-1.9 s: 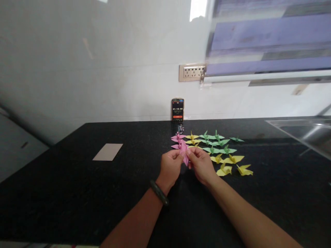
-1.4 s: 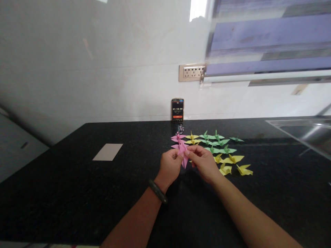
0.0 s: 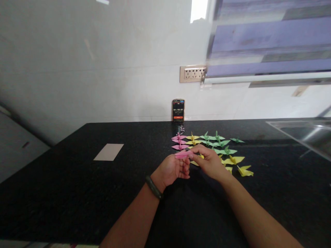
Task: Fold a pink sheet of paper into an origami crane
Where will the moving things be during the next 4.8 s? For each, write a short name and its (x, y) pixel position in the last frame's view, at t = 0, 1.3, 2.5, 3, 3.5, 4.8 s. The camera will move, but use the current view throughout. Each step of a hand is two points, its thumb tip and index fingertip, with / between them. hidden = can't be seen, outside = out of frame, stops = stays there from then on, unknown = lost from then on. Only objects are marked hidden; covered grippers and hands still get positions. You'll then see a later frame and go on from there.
left hand: (185, 154)/(189, 162) (187, 153)/(188, 155) (183, 152)/(184, 154) stops
right hand: (191, 155)/(188, 156) (190, 155)/(185, 154) (187, 157)/(183, 152) (185, 159)/(180, 153) (184, 154)/(184, 158) (190, 150)/(190, 153)

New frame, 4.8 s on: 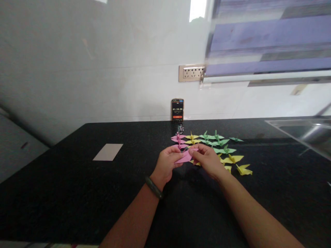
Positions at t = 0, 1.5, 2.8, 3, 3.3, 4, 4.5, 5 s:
left hand: (185, 153)/(182, 152) (185, 153)/(186, 156) (185, 154)/(183, 160) (184, 154)/(182, 161) (187, 154)/(185, 161) (189, 159)/(188, 161) (190, 161)/(191, 162) (185, 153)/(184, 156)
right hand: (190, 150)/(190, 152) (187, 155)/(188, 160) (185, 151)/(187, 155) (185, 152)/(187, 155) (186, 152)/(189, 157) (185, 155)/(190, 159) (188, 151)/(191, 158) (184, 154)/(187, 160)

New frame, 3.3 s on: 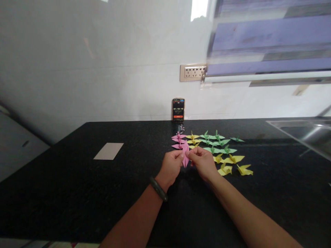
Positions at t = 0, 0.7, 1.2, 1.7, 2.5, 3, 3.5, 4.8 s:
left hand: (187, 154)/(186, 161) (190, 159)/(188, 161) (191, 161)/(191, 162) (186, 153)/(185, 156) (187, 151)/(185, 157) (187, 153)/(188, 155) (185, 154)/(187, 157) (185, 154)/(188, 152)

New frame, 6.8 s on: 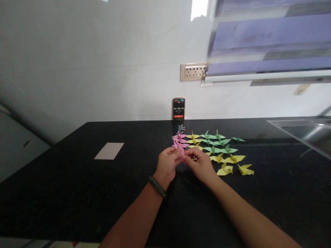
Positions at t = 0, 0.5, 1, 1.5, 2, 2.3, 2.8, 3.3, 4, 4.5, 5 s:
partly folded pink origami paper: (180, 152) (181, 153) (186, 153) (187, 154) (188, 156) (188, 157) (188, 157) (185, 157) (185, 151) stops
left hand: (183, 148)/(181, 150) (182, 148)/(181, 148) (189, 154)/(189, 155) (190, 154)/(190, 158) (192, 154)/(192, 160) (192, 153)/(193, 159) (192, 155)/(192, 160) (191, 152)/(188, 157) (187, 150)/(186, 152) (186, 150)/(185, 152) (185, 151)/(180, 144)
right hand: (183, 156)/(184, 157) (183, 158)/(188, 162) (188, 153)/(189, 155) (189, 152)/(189, 151) (189, 152)/(193, 156) (190, 150)/(193, 155) (188, 152)/(190, 155) (191, 146)/(190, 154) (188, 154)/(189, 156) (186, 153)/(188, 162) (191, 152)/(192, 146)

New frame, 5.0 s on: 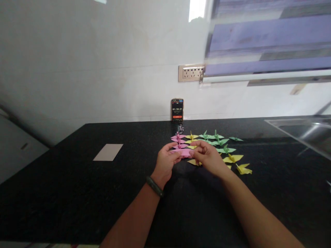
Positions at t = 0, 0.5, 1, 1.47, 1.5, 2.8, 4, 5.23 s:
left hand: (183, 152)/(178, 145) (191, 158)/(188, 157) (191, 157)/(188, 157) (190, 154)/(190, 157) (190, 154)/(190, 157) (187, 152)/(186, 154) (189, 152)/(186, 151) (188, 151)/(187, 154)
right hand: (190, 152)/(190, 147) (189, 150)/(193, 149) (189, 153)/(190, 154) (189, 154)/(186, 152) (189, 154)/(185, 152) (187, 152)/(187, 155) (187, 154)/(189, 153) (190, 154)/(187, 155)

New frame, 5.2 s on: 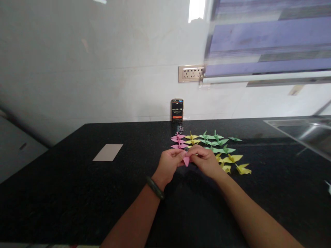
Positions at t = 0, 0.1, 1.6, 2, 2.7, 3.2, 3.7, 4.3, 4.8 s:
right hand: (190, 154)/(187, 155) (189, 152)/(185, 151) (185, 153)/(186, 155) (186, 154)/(186, 156) (191, 154)/(187, 154) (189, 153)/(187, 155) (191, 152)/(190, 154) (190, 153)/(187, 145) (189, 154)/(185, 156)

